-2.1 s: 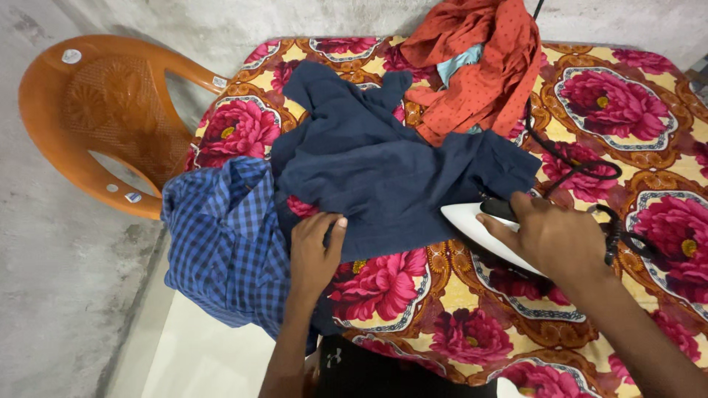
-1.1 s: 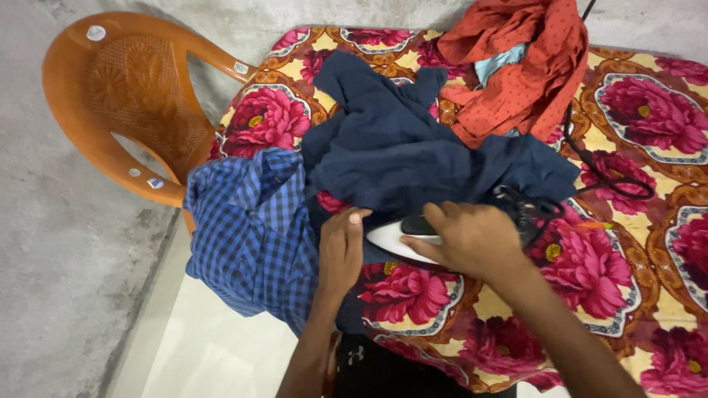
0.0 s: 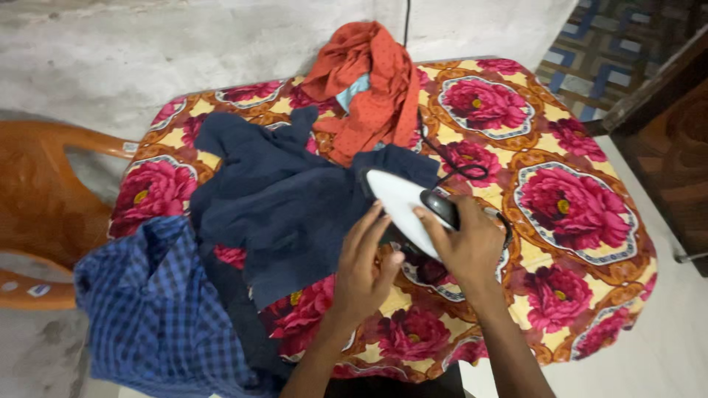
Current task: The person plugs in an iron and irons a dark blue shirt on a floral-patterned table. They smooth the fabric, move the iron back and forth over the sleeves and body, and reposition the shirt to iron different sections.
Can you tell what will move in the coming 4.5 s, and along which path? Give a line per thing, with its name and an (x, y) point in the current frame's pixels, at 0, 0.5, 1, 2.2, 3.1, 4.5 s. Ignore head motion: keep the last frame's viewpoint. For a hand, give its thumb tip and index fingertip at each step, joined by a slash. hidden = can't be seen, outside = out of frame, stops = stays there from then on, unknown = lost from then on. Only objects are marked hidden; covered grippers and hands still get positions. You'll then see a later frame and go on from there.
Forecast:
white and black electric iron: (412, 213) (507, 193) (515, 204) (518, 214) stops
dark blue shirt: (290, 197) (290, 197) (290, 197) (307, 196) (281, 187) (280, 117)
left hand: (399, 254)/(386, 216) (514, 261)/(506, 202) (521, 278)/(510, 220) (401, 233)/(402, 223) (382, 201)/(383, 199) (244, 168)/(245, 150)
right hand: (418, 211)/(447, 202) (528, 209)/(540, 207) (519, 225)/(544, 222) (412, 227)/(418, 228) (380, 237)/(396, 221) (342, 106)/(343, 71)

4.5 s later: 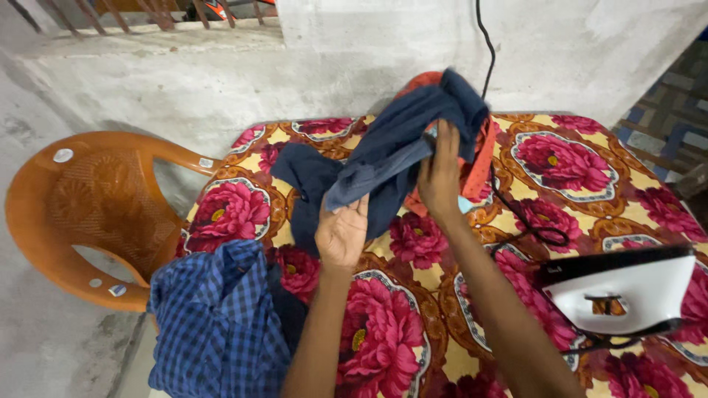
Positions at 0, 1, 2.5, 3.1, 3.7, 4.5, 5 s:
white and black electric iron: (615, 292) (615, 292) (615, 292) (615, 292) (615, 292) (619, 282) (588, 293)
dark blue shirt: (378, 164) (373, 189) (391, 250) (396, 253) (399, 250) stops
left hand: (335, 209)/(338, 191) (327, 198)/(320, 193) (332, 306)/(314, 297) (459, 354)/(453, 322) (493, 370)/(487, 333) (656, 397)/(634, 318) outside/(610, 338)
right hand: (430, 154)/(439, 121) (430, 236)/(428, 209) (463, 333)/(488, 293) (499, 301)/(503, 294) (506, 318)/(520, 306) (624, 329)/(651, 314) (625, 348)/(646, 333)

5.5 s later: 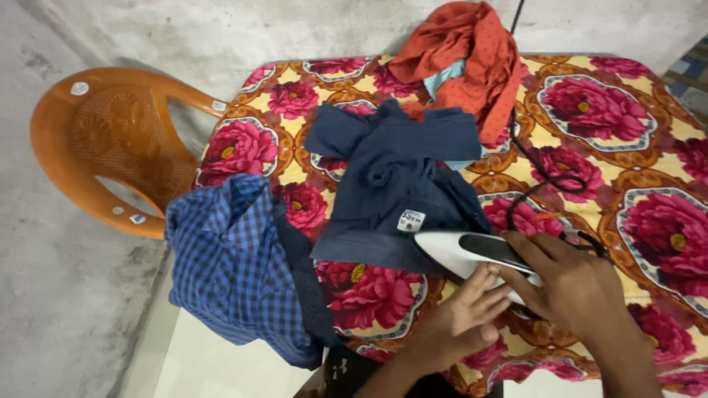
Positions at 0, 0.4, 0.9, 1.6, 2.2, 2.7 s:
white and black electric iron: (481, 260) (461, 266) (409, 253) (345, 238) (376, 244) (467, 278)
dark blue shirt: (396, 186) (396, 186) (391, 168) (385, 164) (387, 165) (395, 176)
left hand: (494, 329)/(486, 259) (330, 229)/(314, 205) (312, 217)/(306, 214) (281, 201)/(283, 209) (313, 216)/(303, 211) (315, 218)/(309, 216)
right hand: (500, 270)/(512, 233) (448, 262)/(478, 245) (391, 245)/(416, 232) (320, 231)/(346, 220) (356, 240)/(380, 223) (450, 265)/(487, 266)

